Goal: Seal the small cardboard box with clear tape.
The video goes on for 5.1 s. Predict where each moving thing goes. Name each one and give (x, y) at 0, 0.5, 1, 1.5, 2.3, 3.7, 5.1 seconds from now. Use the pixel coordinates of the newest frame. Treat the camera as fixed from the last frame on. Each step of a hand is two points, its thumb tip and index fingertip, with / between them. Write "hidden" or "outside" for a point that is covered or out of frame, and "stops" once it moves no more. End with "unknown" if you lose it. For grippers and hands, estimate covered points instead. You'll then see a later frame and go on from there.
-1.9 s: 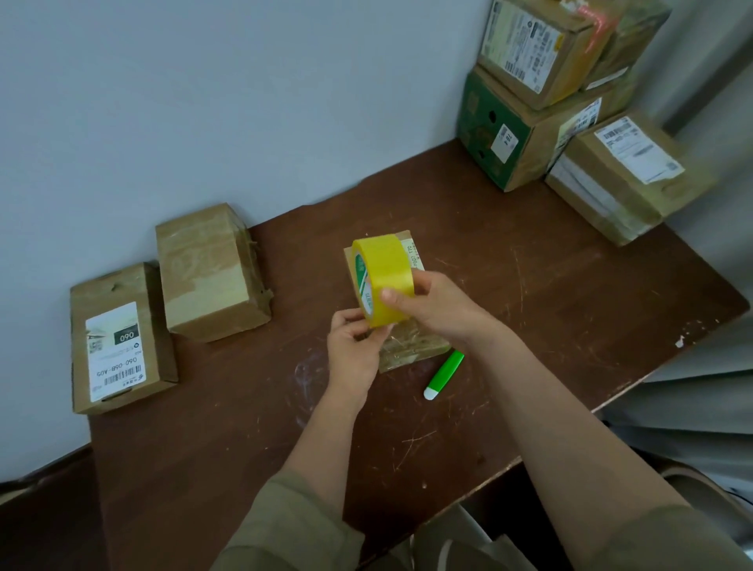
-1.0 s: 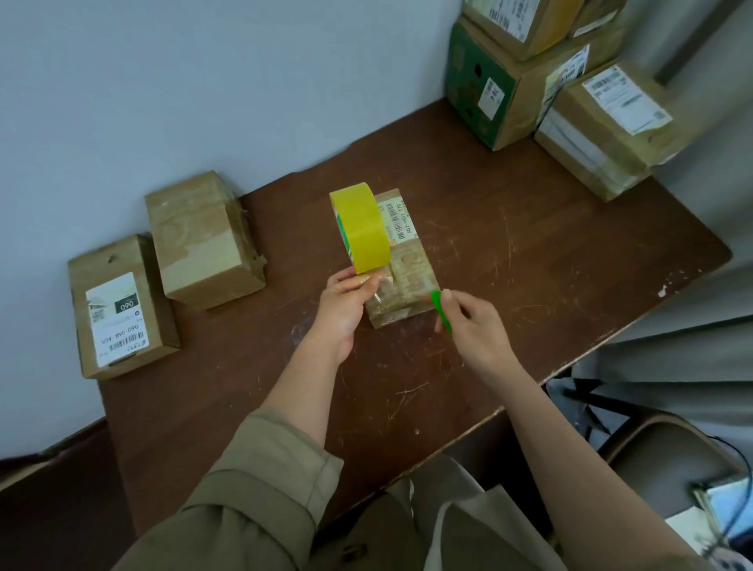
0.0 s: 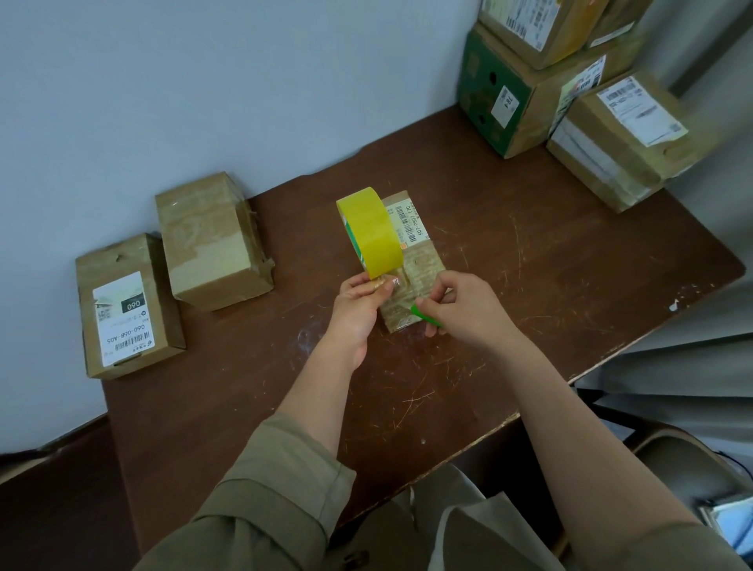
yellowish roll of clear packing tape: (369, 232) (372, 231) (362, 219) (343, 211) (256, 310) (223, 367) (223, 367)
green utility knife: (427, 317) (439, 309) (446, 313) (479, 320) (492, 314) stops
left hand: (396, 280)/(389, 277) (397, 279)/(389, 275) (381, 269)/(393, 269) (353, 253)/(367, 260) (263, 368)/(272, 368) (371, 288)/(336, 262) (352, 252)/(347, 262)
right hand: (418, 302)/(433, 310) (429, 294)/(442, 302) (435, 296)/(447, 305) (482, 293)/(485, 302) (258, 348)/(253, 326) (449, 265)/(446, 239) (445, 246)/(440, 240)

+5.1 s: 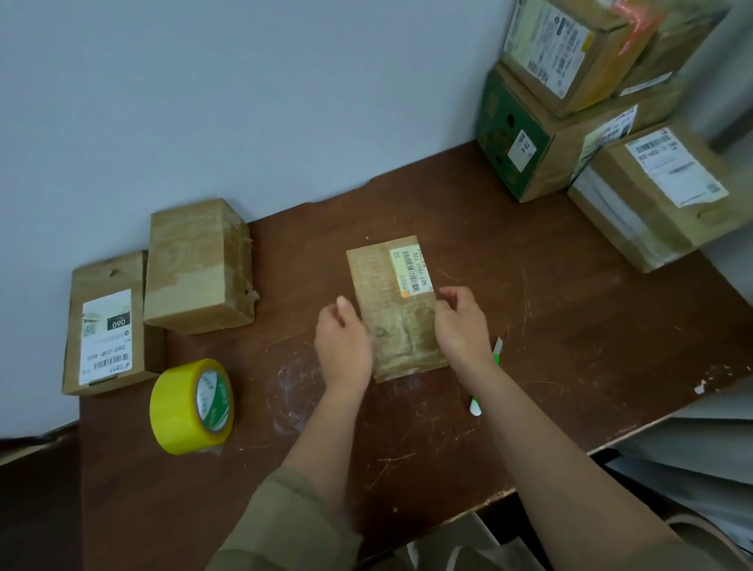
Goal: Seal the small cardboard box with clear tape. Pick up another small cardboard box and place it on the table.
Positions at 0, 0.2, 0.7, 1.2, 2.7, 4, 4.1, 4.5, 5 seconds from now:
small cardboard box with small barcode label: (398, 307) (390, 296) (391, 310) (394, 312) (572, 206) (704, 157) stops
left hand: (338, 296)/(336, 303) (376, 296)/(357, 314) (341, 276)/(341, 301) (365, 253)/(359, 245) (575, 195)/(583, 238) (661, 182)/(670, 181) (626, 191)/(643, 186) (302, 292)/(317, 285) (87, 343)/(86, 331)
right hand: (440, 298)/(436, 289) (421, 295)/(424, 302) (423, 298)/(425, 306) (425, 300)/(427, 307) (675, 158)/(652, 165) outside/(747, 102) (721, 136)/(705, 114) (392, 254)/(376, 243) (217, 286)/(207, 280)

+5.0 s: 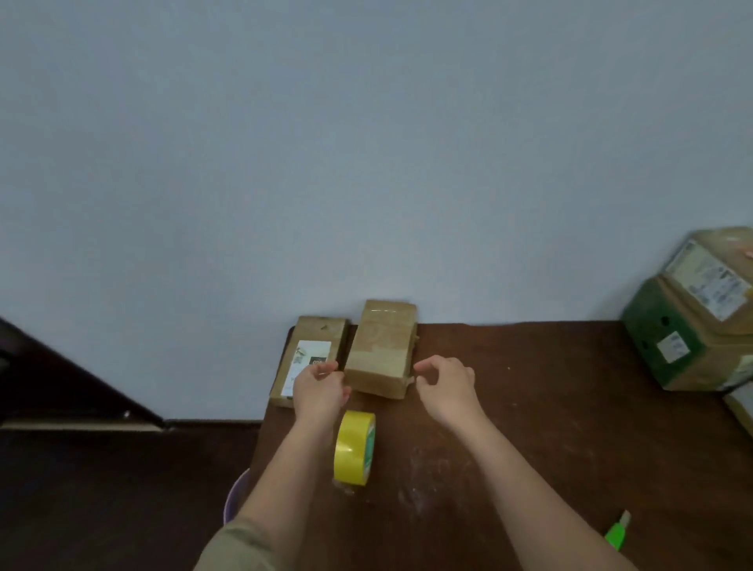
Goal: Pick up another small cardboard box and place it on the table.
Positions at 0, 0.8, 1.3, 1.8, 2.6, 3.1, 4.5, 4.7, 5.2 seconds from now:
small cardboard box with large yellowish label: (382, 347) (381, 350) (407, 354) (488, 426) (496, 403) (467, 391) (486, 429) (486, 395) (429, 398)
left hand: (335, 377)/(337, 369) (299, 359)/(305, 360) (338, 302)/(345, 295) (429, 349)/(441, 381) (399, 332)/(400, 350) (395, 357)/(397, 356) (384, 350)/(403, 372) (372, 409)/(390, 367) (353, 370)/(381, 383)
right hand: (422, 373)/(413, 365) (340, 369)/(376, 349) (433, 369)/(428, 355) (604, 405)/(564, 410) (609, 437)/(611, 408) (605, 401)/(565, 406) (659, 438)/(594, 420) (616, 446)/(586, 432) (662, 449)/(523, 406)

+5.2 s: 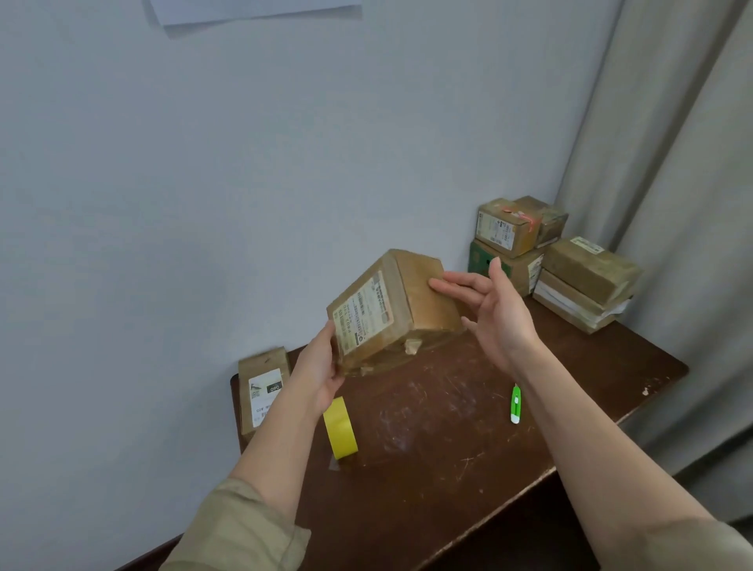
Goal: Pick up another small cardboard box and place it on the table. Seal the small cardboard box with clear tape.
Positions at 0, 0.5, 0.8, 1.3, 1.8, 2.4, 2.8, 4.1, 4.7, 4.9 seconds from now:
yellowish roll of clear packing tape: (340, 427) (340, 427) (340, 427) (340, 427) (340, 427) (340, 427) (340, 427) (345, 435) (370, 348) (401, 337)
small cardboard box with large yellowish label: (392, 312) (424, 352) (435, 382) (426, 391) (412, 385) (416, 378) stops
left hand: (339, 321)/(358, 325) (359, 333)/(375, 337) (378, 353)/(392, 371) (394, 387)/(388, 404) (408, 371)/(394, 378) (410, 397)/(397, 393) (367, 384)/(368, 375) (342, 466)/(338, 458) (349, 383)/(341, 379) (369, 370)/(358, 365)
right hand: (492, 263)/(439, 281) (492, 321)/(467, 332) (487, 338)/(477, 353) (470, 351)/(466, 354) (455, 357)/(446, 363) (442, 369)/(438, 365) (449, 349)/(441, 344) (322, 445)/(333, 437) (351, 355)/(355, 335) (369, 350)/(384, 326)

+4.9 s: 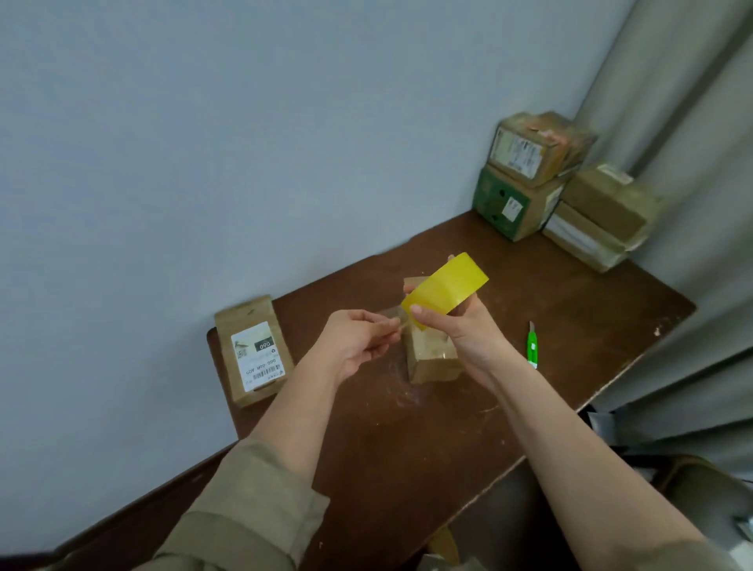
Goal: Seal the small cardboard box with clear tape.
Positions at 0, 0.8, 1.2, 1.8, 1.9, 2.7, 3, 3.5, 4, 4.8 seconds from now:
yellowish roll of clear packing tape: (445, 290) (520, 300) (505, 313) (502, 312) (501, 313) (521, 307) (518, 314) (513, 328) (511, 330) (502, 333)
left hand: (400, 329)/(386, 324) (424, 293)/(426, 294) (432, 298)/(435, 300) (429, 296)/(427, 300) (430, 296)/(428, 301) (409, 289)/(414, 310) (397, 311)/(402, 330) (397, 322)/(405, 339) (397, 326)/(402, 341) (404, 336)/(410, 346)
right hand: (410, 309)/(427, 278) (476, 319)/(535, 260) (457, 334)/(510, 274) (452, 328)/(489, 277) (450, 330)/(480, 283) (483, 298)/(540, 271) (476, 312)/(532, 278) (472, 320)/(526, 293) (471, 323)/(523, 295) (465, 334)/(510, 303)

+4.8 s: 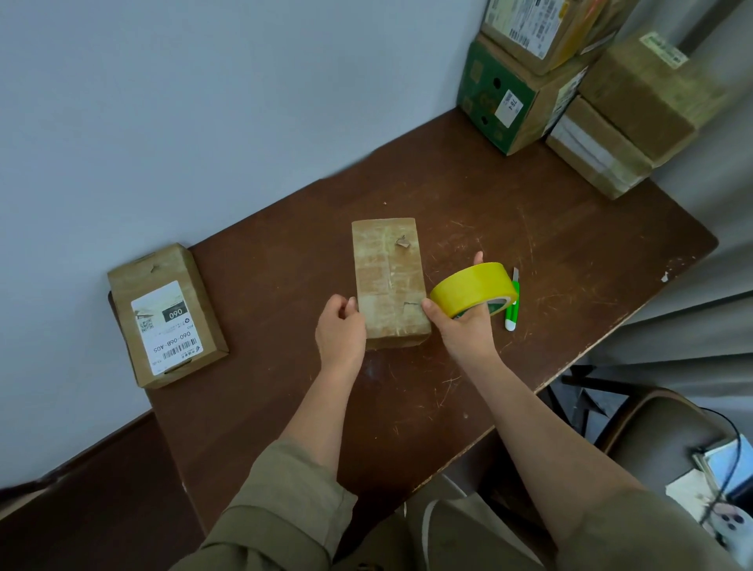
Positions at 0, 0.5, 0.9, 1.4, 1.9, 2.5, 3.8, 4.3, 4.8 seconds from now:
yellowish roll of clear packing tape: (473, 291) (472, 291) (469, 295) (468, 303) (441, 297) (444, 290) (427, 257) (426, 263) (399, 246)
small cardboard box with large yellowish label: (391, 283) (391, 283) (389, 276) (390, 270) (364, 284) (334, 318) stops
left hand: (347, 302)/(352, 318) (340, 260)/(330, 255) (391, 261)/(350, 240) (427, 261)/(352, 242) (391, 271)/(321, 255) (325, 328)/(285, 309) (322, 323)/(274, 301) stops
right hand: (424, 299)/(485, 256) (423, 298)/(485, 256) (423, 301)/(484, 260) (427, 302)/(484, 274) (411, 284)/(457, 252) (392, 305)/(452, 251) (382, 296)/(421, 215) (388, 298)/(420, 231) (360, 293)/(388, 204)

